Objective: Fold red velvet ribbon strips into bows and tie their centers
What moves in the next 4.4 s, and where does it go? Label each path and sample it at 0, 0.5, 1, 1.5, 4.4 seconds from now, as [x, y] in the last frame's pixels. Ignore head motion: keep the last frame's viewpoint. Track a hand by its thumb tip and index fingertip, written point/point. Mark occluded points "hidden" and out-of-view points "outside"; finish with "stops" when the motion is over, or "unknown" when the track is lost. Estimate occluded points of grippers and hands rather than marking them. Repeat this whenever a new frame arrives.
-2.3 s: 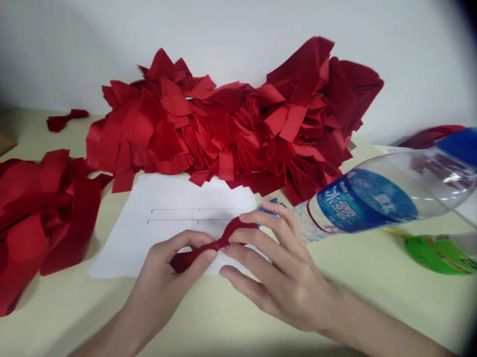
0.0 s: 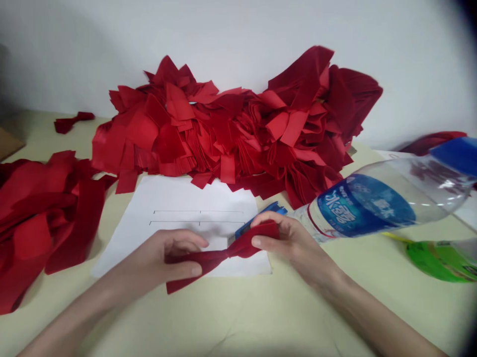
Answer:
red velvet bow: [227, 254] [224, 235] [222, 235] [226, 235] hidden
left hand: [206, 266]/[210, 250] [183, 237]/[184, 222] [182, 233]/[183, 219] [184, 231]/[185, 227] unknown
right hand: [251, 238]/[251, 229] [255, 225]/[257, 220] [255, 228]/[254, 220] [255, 228]/[259, 228] [302, 263]/[286, 231]

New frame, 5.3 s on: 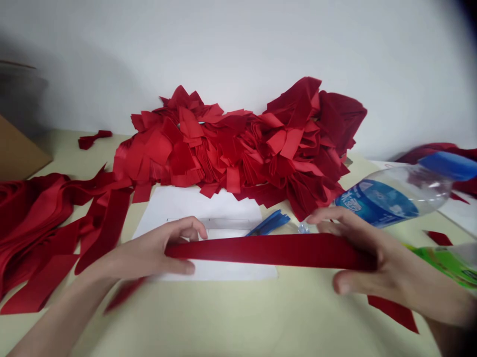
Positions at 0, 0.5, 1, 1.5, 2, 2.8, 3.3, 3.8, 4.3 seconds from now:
red velvet ribbon strip: [272, 250] [297, 262] [262, 261] [237, 262] [242, 258] [239, 231] [240, 226] stops
left hand: [196, 264]/[203, 242] [179, 244]/[180, 249] [213, 240]/[219, 242] [230, 251]/[236, 265] [205, 232]/[210, 237] [193, 225]/[185, 228] stops

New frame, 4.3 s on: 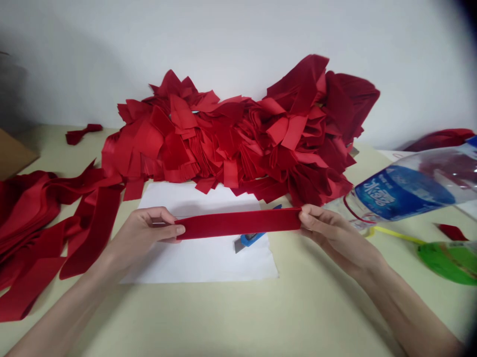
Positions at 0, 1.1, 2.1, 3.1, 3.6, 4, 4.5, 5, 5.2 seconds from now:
red velvet ribbon strip: [238, 223] [220, 241] [195, 284] [233, 218] [228, 231] [234, 257] [217, 241] [242, 244] [242, 245]
blue utility knife: [253, 238] [270, 220] [267, 202] stops
white paper template: [198, 243] [198, 243] [197, 233] [202, 218] stops
left hand: [185, 225]/[176, 227] [179, 240]/[169, 239] [166, 291]/[165, 273] [184, 222]/[176, 222] [183, 225]/[176, 227] [237, 291]/[224, 286] [135, 200]/[123, 217] [207, 252]/[223, 249] [209, 254]/[224, 243]
right hand: [299, 213]/[301, 224] [280, 219]/[266, 210] [221, 234]/[223, 236] [284, 203]/[285, 211] [278, 211]/[274, 207] [234, 285]/[228, 287] [318, 228]/[317, 226] [292, 248]/[285, 248] [286, 248]/[281, 251]

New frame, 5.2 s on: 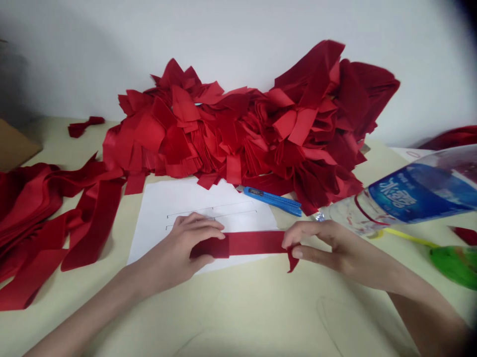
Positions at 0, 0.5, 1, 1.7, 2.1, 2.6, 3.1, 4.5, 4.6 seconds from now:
red velvet ribbon strip: [244, 243] [239, 243] [237, 243] [212, 245] [212, 245] [212, 247] [211, 246] [217, 245] [218, 245]
left hand: [210, 251]/[226, 241] [207, 249]/[219, 240] [210, 250]/[217, 243] [208, 249]/[218, 233] [207, 248]/[216, 234] [207, 248]/[217, 245] [207, 249]/[213, 246] [211, 234]/[209, 240] [211, 235]/[208, 240]
right hand: [291, 248]/[285, 251] [283, 248]/[278, 252] [278, 244]/[276, 248] [218, 236]/[218, 234] [217, 236]/[216, 235] [218, 239]/[216, 235] [218, 239]/[219, 232] [235, 256]/[222, 251] [236, 257]/[222, 252]

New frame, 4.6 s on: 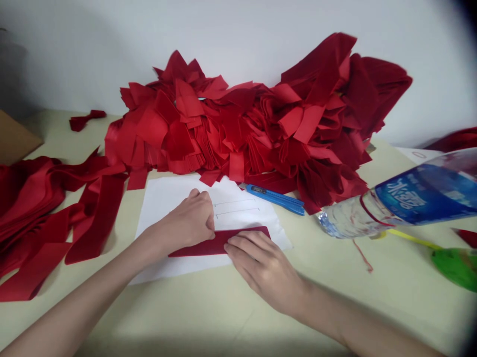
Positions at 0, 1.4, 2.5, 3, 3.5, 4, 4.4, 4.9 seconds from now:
red velvet ribbon strip: [220, 242] [215, 228] [220, 231] [228, 213] [218, 237] stops
left hand: [213, 232]/[210, 237] [208, 219]/[207, 222] unknown
right hand: [238, 255]/[224, 249] [261, 218]/[253, 217] [224, 222]/[223, 231] [252, 215]/[253, 213] [227, 255]/[225, 246] [226, 244]/[227, 254] [226, 241]/[226, 250] [224, 230]/[223, 234]

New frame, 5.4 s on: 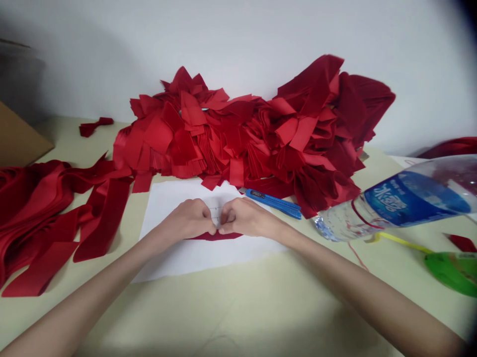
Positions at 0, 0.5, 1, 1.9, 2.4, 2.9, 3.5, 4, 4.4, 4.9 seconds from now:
red velvet ribbon strip: [217, 235] [218, 234] [216, 234] [216, 235] [217, 247] [220, 248] [221, 251] [219, 248] [218, 247] [216, 244]
left hand: [214, 229]/[210, 234] [210, 228]/[210, 237] [207, 237]/[213, 245] [213, 236]/[213, 240] [211, 239]/[206, 252] [206, 249]/[209, 252] [206, 256]/[214, 257] [212, 243]/[211, 256] [211, 242]/[213, 255] [217, 241]/[211, 253]
right hand: [222, 231]/[222, 228] [225, 229]/[221, 227] [228, 240]/[228, 243] [222, 234]/[226, 234] [227, 241]/[229, 246] [230, 243]/[235, 248] [234, 254]/[229, 252] [226, 248]/[230, 246] [228, 245]/[230, 246] [227, 244]/[231, 246]

